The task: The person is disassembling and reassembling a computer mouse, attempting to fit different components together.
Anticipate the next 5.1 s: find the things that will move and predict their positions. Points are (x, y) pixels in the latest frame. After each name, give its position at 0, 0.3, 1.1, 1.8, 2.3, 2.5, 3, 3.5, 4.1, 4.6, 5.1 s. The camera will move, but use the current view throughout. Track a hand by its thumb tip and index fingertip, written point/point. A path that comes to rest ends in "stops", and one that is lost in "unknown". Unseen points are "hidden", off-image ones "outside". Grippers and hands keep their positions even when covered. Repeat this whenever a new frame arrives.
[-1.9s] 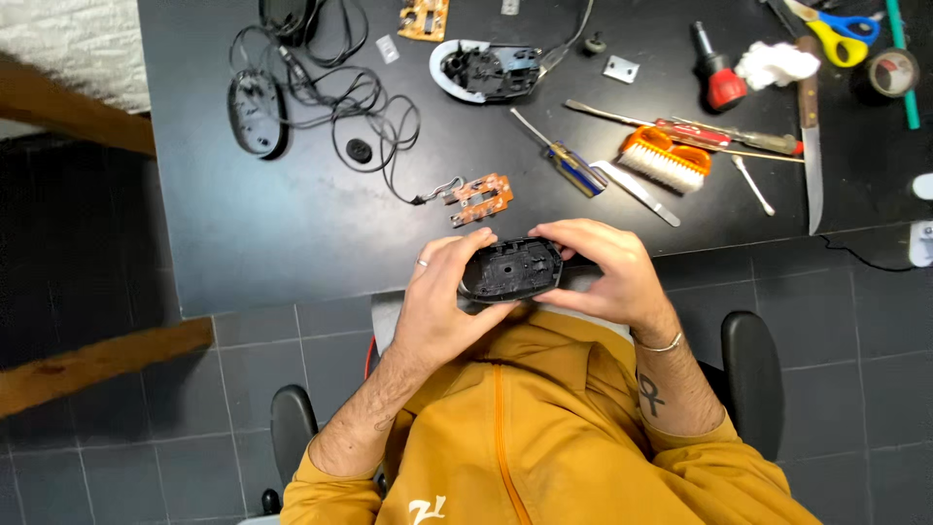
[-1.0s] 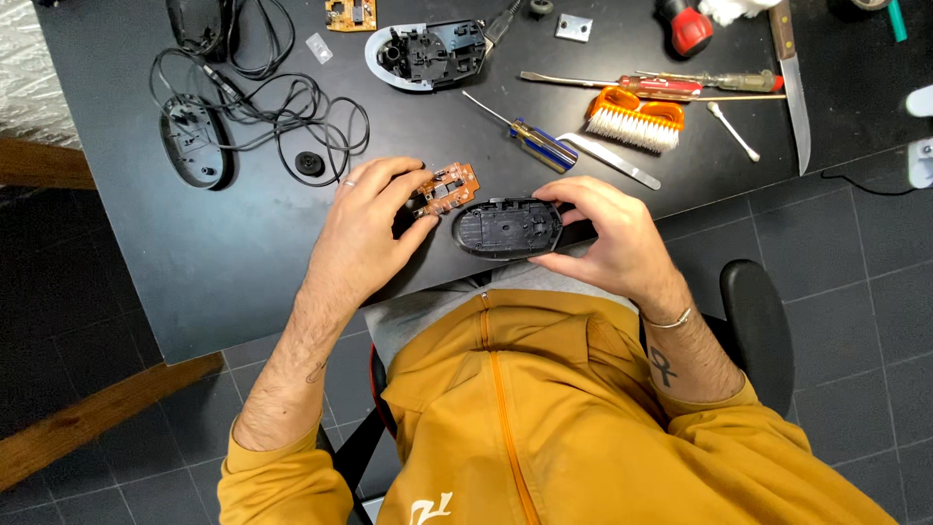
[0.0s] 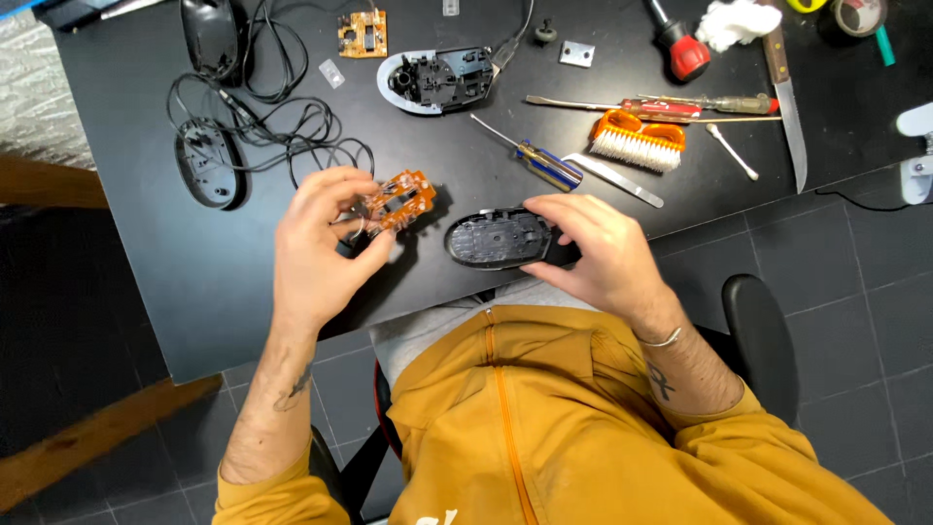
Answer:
black mouse bottom shell: (499, 239) (478, 234) (470, 232) (469, 232) (478, 227) stops
small clear plastic sensor lens: (331, 73) (331, 73) (331, 73) (331, 73) (326, 71) (326, 71) (327, 70) (457, 161) (504, 238) (498, 218) (492, 215)
left hand: (390, 233)/(374, 188) (384, 227)/(368, 176) (378, 239)/(374, 201) (312, 98)/(287, 69) (330, 83)/(322, 47) (333, 83)/(324, 52) (322, 85)/(322, 44) (451, 159)/(468, 102) (479, 232)/(536, 189) (484, 228)/(490, 198) (479, 208)/(493, 191)
right hand: (529, 255)/(527, 206) (511, 253)/(505, 195) (498, 250)/(490, 200) (501, 249)/(491, 205) (498, 255)/(499, 204) (498, 255)/(502, 205) (500, 250)/(505, 203) (510, 241)/(526, 184) (509, 252)/(510, 227) (497, 224)/(505, 212) (493, 224)/(503, 211)

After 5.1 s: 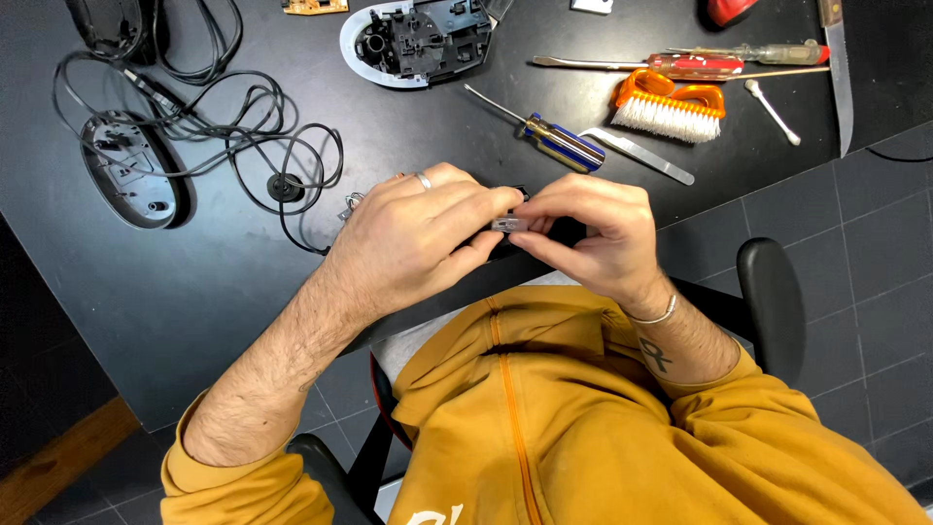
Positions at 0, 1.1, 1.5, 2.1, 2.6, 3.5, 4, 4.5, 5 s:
black mouse bottom shell: (503, 238) (493, 227) (492, 226) (491, 224) (479, 227) (471, 221) stops
orange and green wired circuit board: (354, 203) (354, 203) (354, 203) (354, 203) (354, 203) (354, 203) (354, 203) (385, 217) (388, 204)
small clear plastic sensor lens: (509, 225) hidden hidden hidden (483, 230) (477, 228) (501, 316) (508, 277) (516, 273)
left hand: (493, 218)/(511, 199) (467, 238)/(457, 236) (462, 232)/(469, 221) (463, 233)/(471, 216) (363, 203)/(366, 189) (461, 242)/(459, 211) (488, 324)/(469, 274) (380, 261)/(352, 176) (384, 238)/(352, 165)
right hand: (508, 233)/(520, 216) (494, 250)/(509, 197) (498, 248)/(502, 195) (499, 249)/(503, 197) (493, 252)/(505, 201) (501, 246)/(523, 209) (494, 313)/(503, 303) (492, 276)/(511, 263) (494, 280)/(517, 255)

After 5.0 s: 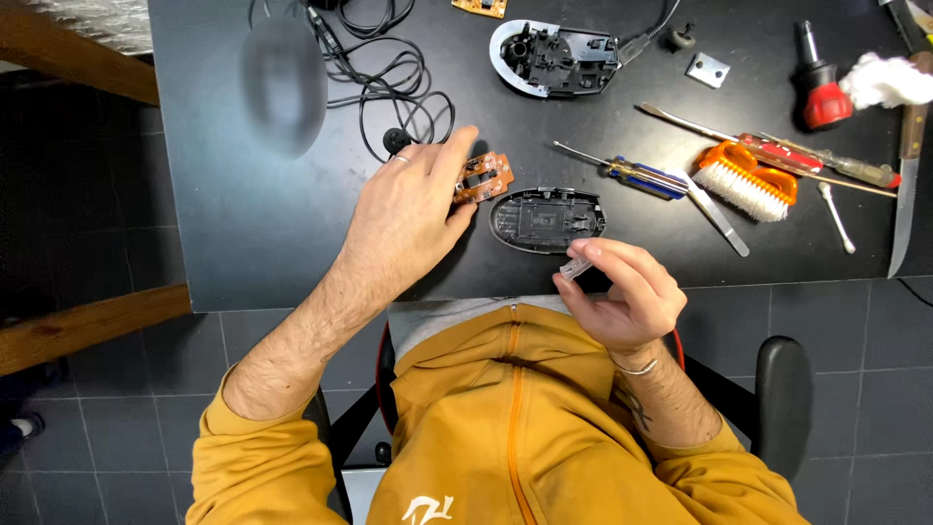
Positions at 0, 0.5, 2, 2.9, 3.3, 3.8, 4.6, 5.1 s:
orange and green wired circuit board: (480, 178) (472, 80) (512, 111) (516, 117) (514, 114) (519, 111) (522, 109) (508, 121)
small clear plastic sensor lens: (576, 267) (586, 248) (512, 112) (528, 112) (523, 120) (526, 119) (530, 117) (521, 124)
left hand: (463, 207)/(467, 133) (453, 105)/(476, 26) (502, 125)/(520, 93) (507, 126)/(523, 101) (488, 108)/(523, 94) (494, 112)/(527, 83) (495, 116)/(525, 80) (484, 109)/(516, 65)
right hand: (553, 268)/(582, 252) (579, 241)/(601, 224) (518, 122)/(526, 94) (519, 128)/(542, 101) (511, 135)/(535, 107) (513, 130)/(537, 106) (518, 131)/(544, 105) (516, 130)/(542, 99)

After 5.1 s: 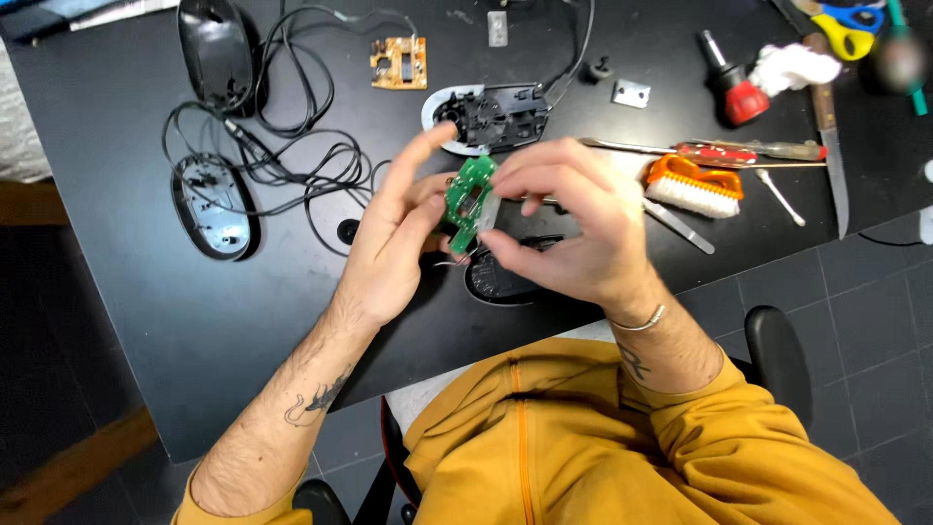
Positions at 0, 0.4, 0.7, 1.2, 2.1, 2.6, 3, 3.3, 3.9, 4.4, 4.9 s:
orange and green wired circuit board: (468, 201) (462, 221) (450, 199) (447, 213) (471, 196) (459, 196) (456, 193) (457, 194) (454, 204) (459, 205) (467, 201)
small clear plastic sensor lens: (487, 213) (483, 225) (464, 220) (486, 240) (481, 194) (475, 195) (471, 194) (472, 196) (469, 204) stops
left hand: (441, 196)/(461, 146) (484, 239)/(494, 221) (488, 232)/(478, 198) (487, 233)/(493, 215) (476, 239)/(473, 140) (462, 209)/(469, 149) (455, 207)/(461, 151) (456, 211)/(458, 153) (464, 220)/(456, 167) (455, 219)/(454, 164) (454, 214)/(459, 159)
right hand: (481, 216)/(501, 186) (480, 223)/(488, 213) (494, 229)/(502, 188) (490, 257)/(479, 237) (489, 204)/(493, 180) (483, 202)/(480, 179) (481, 199)/(478, 174) (484, 201)/(478, 175) (484, 210)/(472, 183) (483, 208)/(475, 188) (475, 212)/(480, 189)

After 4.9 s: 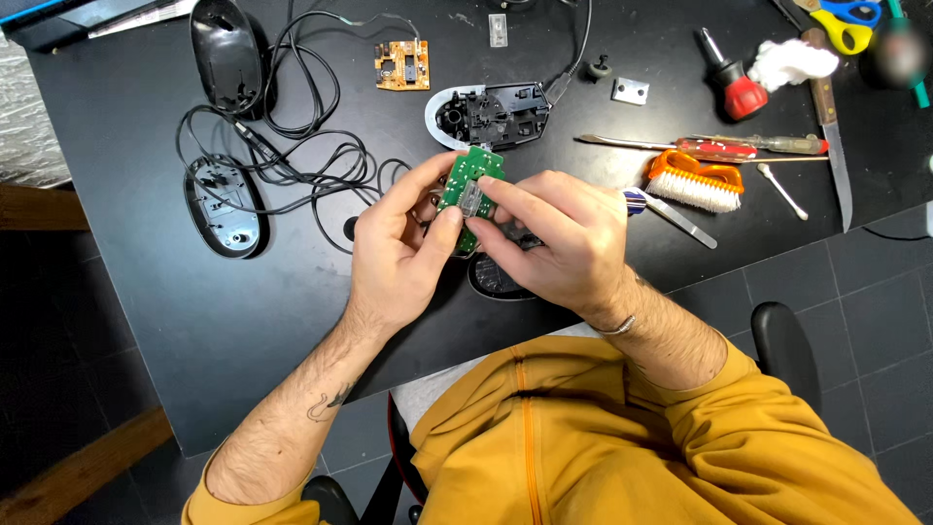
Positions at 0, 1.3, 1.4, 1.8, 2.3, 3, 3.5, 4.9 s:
orange and green wired circuit board: (468, 195) (465, 204) (465, 206) (461, 211) (467, 222) (501, 264) (510, 277) (510, 263)
left hand: (455, 208)/(459, 154) (467, 215)/(469, 161) (474, 219)/(470, 162) (475, 212)/(475, 167) (480, 216)/(487, 188) (487, 285)/(486, 271) (483, 297)/(488, 301) (500, 278)/(492, 267)
right hand: (476, 206)/(480, 183) (484, 210)/(484, 194) (484, 210)/(483, 197) (487, 208)/(479, 201) (488, 206)/(501, 205) (520, 251)/(521, 271) (539, 272)/(534, 287) (525, 261)/(531, 265)

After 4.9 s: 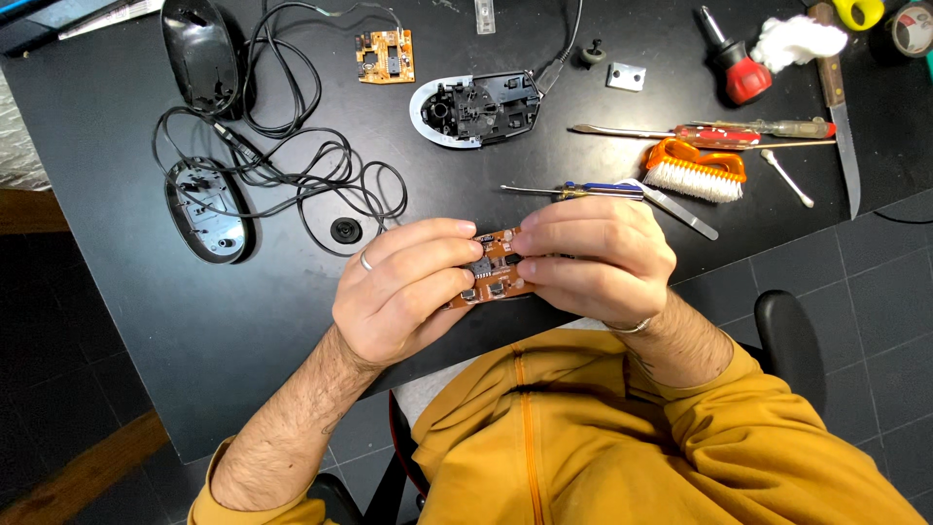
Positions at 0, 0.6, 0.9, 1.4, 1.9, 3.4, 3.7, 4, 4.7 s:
orange and green wired circuit board: (493, 268) (473, 232) (470, 226) (470, 215) (466, 209) (470, 213) (476, 210) stops
small clear plastic sensor lens: hidden (482, 238) (480, 232) (477, 223) (472, 219) (474, 227) (477, 227) (478, 229) (510, 269)
left hand: (483, 284)/(474, 273) (480, 241)/(461, 230) (472, 237)/(458, 222) (459, 230)/(455, 210) (463, 221)/(465, 206) (462, 228)/(462, 215) (461, 215)/(467, 212) stops
right hand: (508, 266)/(515, 270) (489, 227)/(510, 215) (490, 223)/(504, 199) (494, 214)/(498, 176) (491, 207)/(485, 209) (491, 215)/(487, 213) (489, 210)/(486, 214) (489, 211)/(490, 213) (516, 261)/(518, 270)

